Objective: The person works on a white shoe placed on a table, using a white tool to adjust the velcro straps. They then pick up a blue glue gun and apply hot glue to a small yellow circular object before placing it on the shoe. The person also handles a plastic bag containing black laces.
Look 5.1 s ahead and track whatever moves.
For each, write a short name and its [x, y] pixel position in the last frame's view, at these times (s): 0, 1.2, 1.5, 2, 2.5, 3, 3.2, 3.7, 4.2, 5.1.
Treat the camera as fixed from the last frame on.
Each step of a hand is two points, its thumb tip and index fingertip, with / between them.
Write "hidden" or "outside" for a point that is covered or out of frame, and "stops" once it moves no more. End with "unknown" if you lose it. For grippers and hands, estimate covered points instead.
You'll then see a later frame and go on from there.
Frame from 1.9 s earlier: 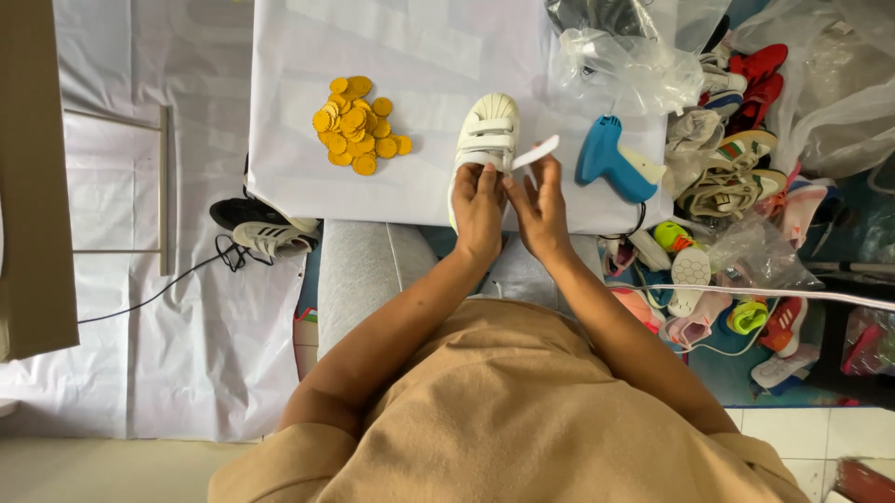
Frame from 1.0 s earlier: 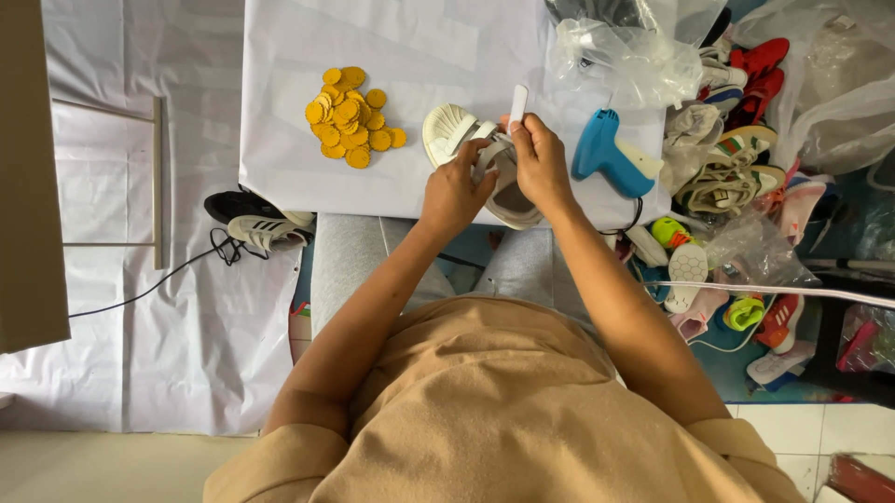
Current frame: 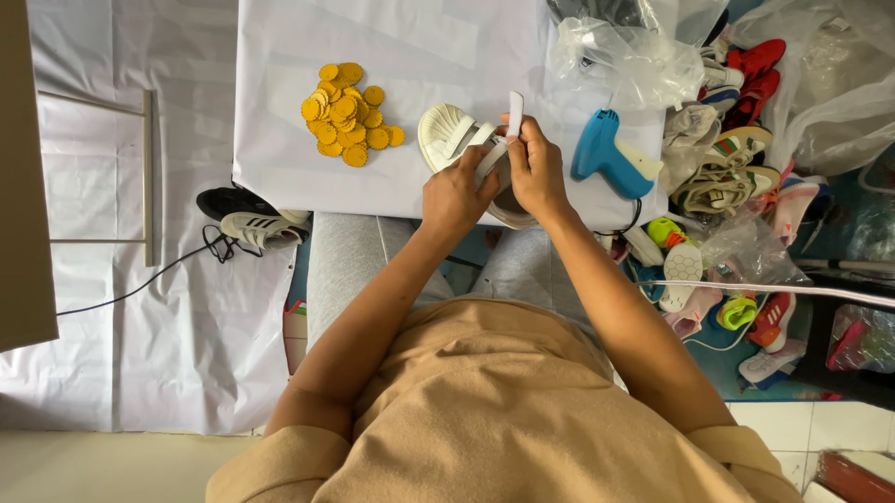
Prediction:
right hand: [513, 138]/[501, 117] [504, 138]/[498, 125] [508, 133]/[500, 127] [514, 127]/[502, 123] [508, 157]/[498, 115] [512, 153]/[499, 118] [514, 153]/[500, 117] [502, 145]/[497, 124] [509, 135]/[504, 119] [514, 133]/[503, 126]

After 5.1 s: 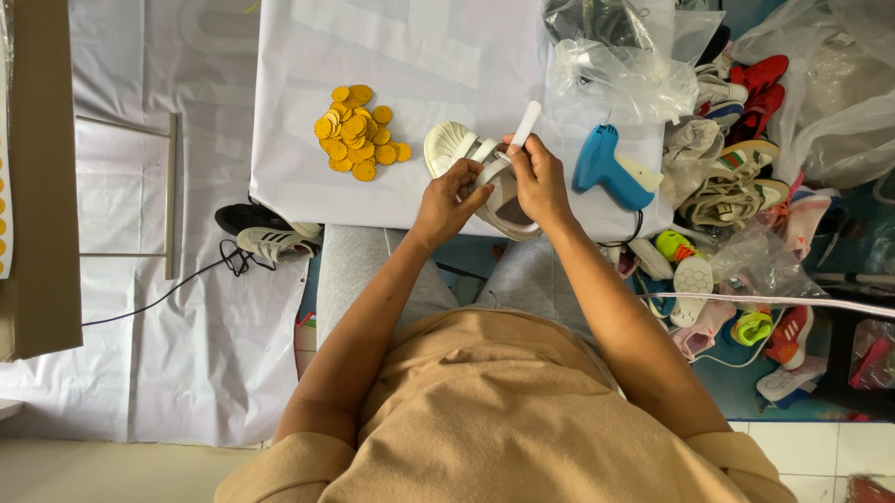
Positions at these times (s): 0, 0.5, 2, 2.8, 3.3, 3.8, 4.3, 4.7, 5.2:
left hand: [491, 189]/[485, 179] [492, 191]/[483, 176] [491, 187]/[483, 175] [489, 189]/[481, 176] [489, 187]/[482, 177] [467, 180]/[470, 170] [467, 184]/[460, 171] [462, 179]/[459, 170] [451, 181]/[456, 171]

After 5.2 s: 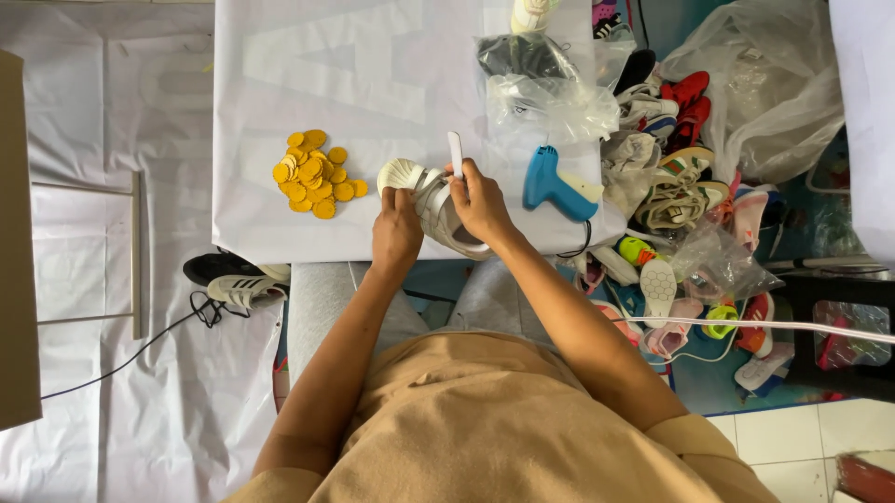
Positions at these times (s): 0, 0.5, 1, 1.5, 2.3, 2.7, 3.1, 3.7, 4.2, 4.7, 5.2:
left hand: [407, 209]/[410, 199] [421, 210]/[415, 197] [417, 213]/[415, 193] [418, 221]/[413, 194] [442, 199]/[447, 190] [440, 199]/[446, 180] [437, 201]/[448, 172] [443, 204]/[439, 187] [441, 200]/[440, 188] [441, 203]/[442, 198] [449, 211]/[433, 210]
right hand: [453, 180]/[447, 170] [455, 181]/[447, 170] [455, 180]/[448, 169] [453, 177]/[447, 170] [454, 171]/[455, 169] [452, 169]/[453, 169] [458, 165]/[451, 170] [465, 165]/[454, 168] [456, 178]/[447, 166] stops

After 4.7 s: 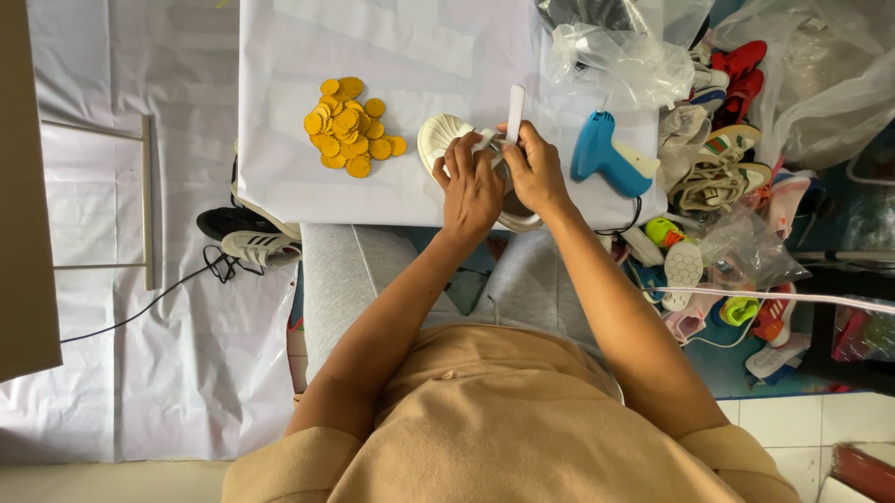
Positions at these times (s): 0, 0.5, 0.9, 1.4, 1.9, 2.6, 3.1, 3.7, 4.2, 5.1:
left hand: [488, 168]/[491, 162] [497, 177]/[479, 176] [492, 175]/[478, 180] [462, 148]/[472, 139] [472, 164]/[478, 173] [474, 180]/[475, 179] [477, 179]/[472, 179] [476, 180]/[473, 179] [480, 180]/[476, 174] [490, 176]/[471, 180]
right hand: [506, 147]/[499, 131] [506, 143]/[496, 133] [502, 162]/[489, 127] [502, 161]/[473, 131] [496, 153]/[468, 131] [498, 158]/[467, 134] [490, 155]/[457, 136] [495, 156]/[458, 137] [500, 155]/[468, 129] [497, 160]/[494, 155]

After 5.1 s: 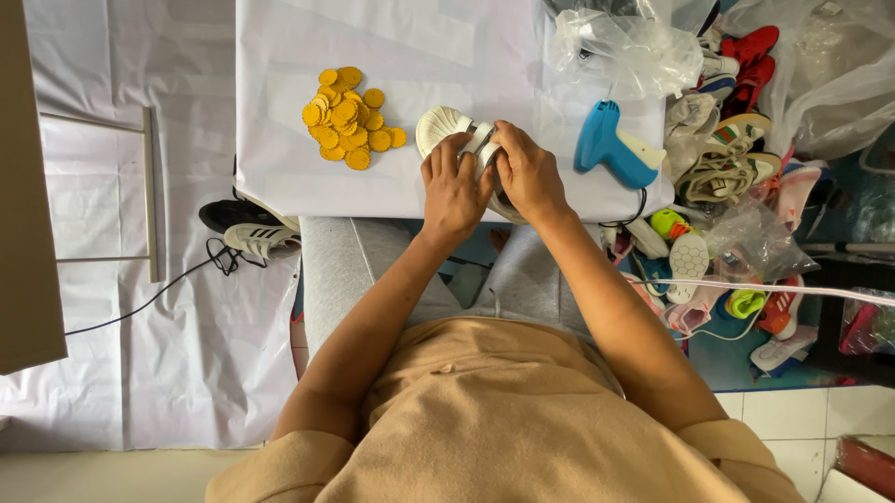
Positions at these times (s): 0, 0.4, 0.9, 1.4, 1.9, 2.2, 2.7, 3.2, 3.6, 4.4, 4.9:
clear plastic bag of black laces: [622, 38] [622, 38] [622, 38] [622, 38] [620, 15] [614, 12] [573, 54] [582, 39] [574, 38] [572, 53] [570, 62]
left hand: [492, 167]/[474, 171] [490, 168]/[476, 171] [496, 167]/[478, 170] [514, 83]/[510, 41] [597, 29]/[598, 12] outside/[570, 4] [565, 73]/[557, 41] outside [546, 47]/outside [549, 61]/[570, 3] [546, 64]/[561, 13]
right hand: [500, 150]/[497, 146] [501, 151]/[496, 151] [514, 146]/[500, 135] [608, 59]/[607, 61] [625, 53]/[631, 39] [644, 37]/outside [653, 47]/[644, 47] [622, 39]/outside outside outside outside

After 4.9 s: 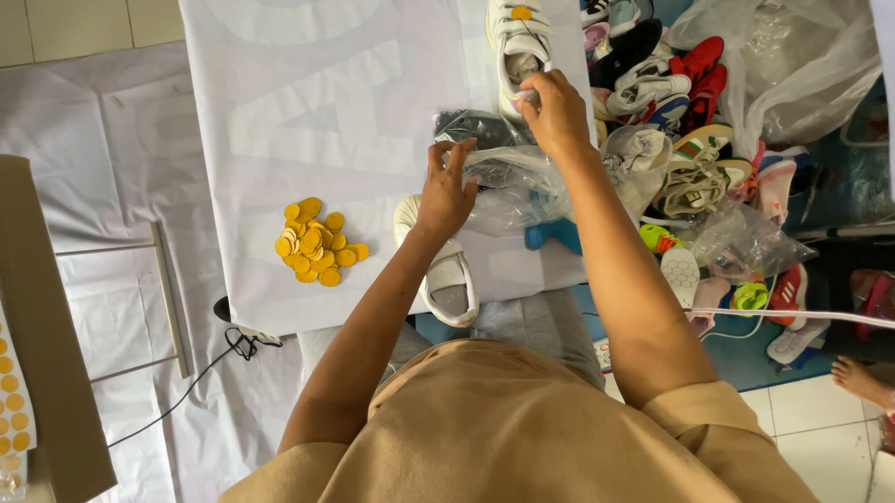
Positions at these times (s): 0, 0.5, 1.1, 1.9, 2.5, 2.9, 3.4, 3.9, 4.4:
clear plastic bag of black laces: [498, 163] [490, 161] [492, 157] [488, 163] [485, 161] [483, 162] [482, 160] [476, 164] [476, 166]
single thin black lace: hidden hidden hidden hidden [513, 193] [523, 176] [517, 194] [511, 199] [502, 193]
left hand: [472, 180]/[472, 141] [471, 179]/[470, 142] [474, 165]/[466, 132] [469, 200]/[461, 147] [493, 196]/[500, 186] [480, 188]/[485, 177] [469, 196]/[476, 186] [502, 216]/[504, 189] [464, 187]/[469, 184]
right hand: [521, 102]/[523, 90] [518, 151]/[527, 118] [509, 203]/[495, 183] [533, 194]/[528, 177] [531, 197]/[534, 186] [528, 210]/[526, 198] [535, 193]/[532, 191] [517, 201]/[516, 200] [516, 206]/[512, 193]

